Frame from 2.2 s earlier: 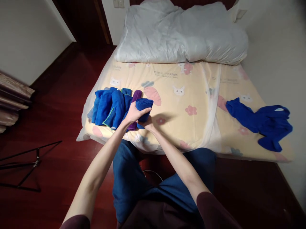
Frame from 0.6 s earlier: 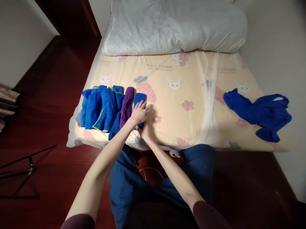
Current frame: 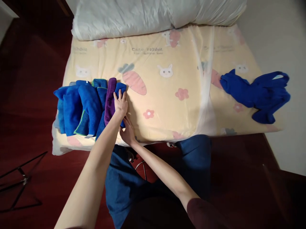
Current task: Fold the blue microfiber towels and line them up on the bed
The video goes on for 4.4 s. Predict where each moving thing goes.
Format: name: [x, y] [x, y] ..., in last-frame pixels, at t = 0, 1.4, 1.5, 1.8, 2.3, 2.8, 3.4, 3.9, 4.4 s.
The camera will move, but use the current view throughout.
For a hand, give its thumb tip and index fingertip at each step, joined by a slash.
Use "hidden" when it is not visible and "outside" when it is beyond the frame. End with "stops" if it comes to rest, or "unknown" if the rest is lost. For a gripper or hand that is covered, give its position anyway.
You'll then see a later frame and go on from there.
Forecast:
long blue microfiber towel: [240, 90] [240, 90] [240, 90] [243, 80] [194, 130] [177, 156] [160, 209] [144, 226] [161, 209]
left hand: [131, 100]/[131, 92] [159, 127]/[158, 121] [159, 128]/[158, 121] [158, 129]/[158, 122] [164, 149]/[164, 139] [154, 187]/[157, 184] outside outside [30, 204]/[32, 193]
right hand: [119, 126]/[120, 113] [239, 96]/[245, 90] [241, 92]/[248, 86] [246, 86]/[246, 82] [186, 160]/[182, 162] [171, 187]/[167, 194] [239, 193]/[225, 180] [238, 218]/[235, 217] [283, 192]/[283, 177]

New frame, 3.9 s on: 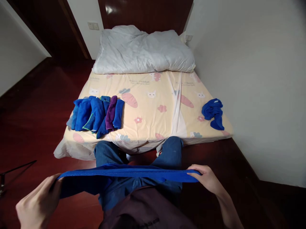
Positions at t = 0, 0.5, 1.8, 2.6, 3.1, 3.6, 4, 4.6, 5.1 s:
long blue microfiber towel: [127, 174] [136, 151] [156, 124] [167, 142] [173, 94] [165, 113] [164, 116] stops
left hand: [61, 181]/[64, 173] [73, 139]/[67, 143] [93, 111]/[95, 111] [102, 118]/[101, 117] [123, 73]/[123, 73] [126, 121]/[129, 120] [126, 128]/[128, 127] [133, 130]/[134, 127] [155, 121]/[155, 115]
right hand: [186, 171]/[186, 174] [194, 141]/[201, 140] [236, 116]/[237, 113] [254, 129]/[257, 129] [232, 95]/[234, 92] [202, 127]/[202, 126] [203, 132]/[201, 131] [202, 131]/[199, 128] [155, 121]/[153, 114]

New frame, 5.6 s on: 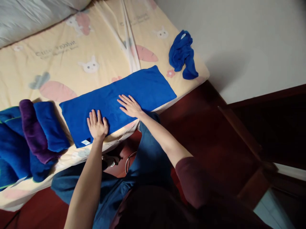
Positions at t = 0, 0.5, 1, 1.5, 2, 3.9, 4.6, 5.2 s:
left hand: [105, 119]/[99, 110] [87, 128]/[76, 122] [94, 114]/[80, 106] [111, 98]/[107, 90] [84, 105]/[74, 98] unknown
right hand: [121, 107]/[116, 99] [158, 92]/[160, 82] [142, 86]/[144, 74] [111, 97]/[106, 89] [131, 85]/[128, 76] [154, 69]/[159, 66] [126, 107]/[121, 99] [159, 91]/[158, 82]

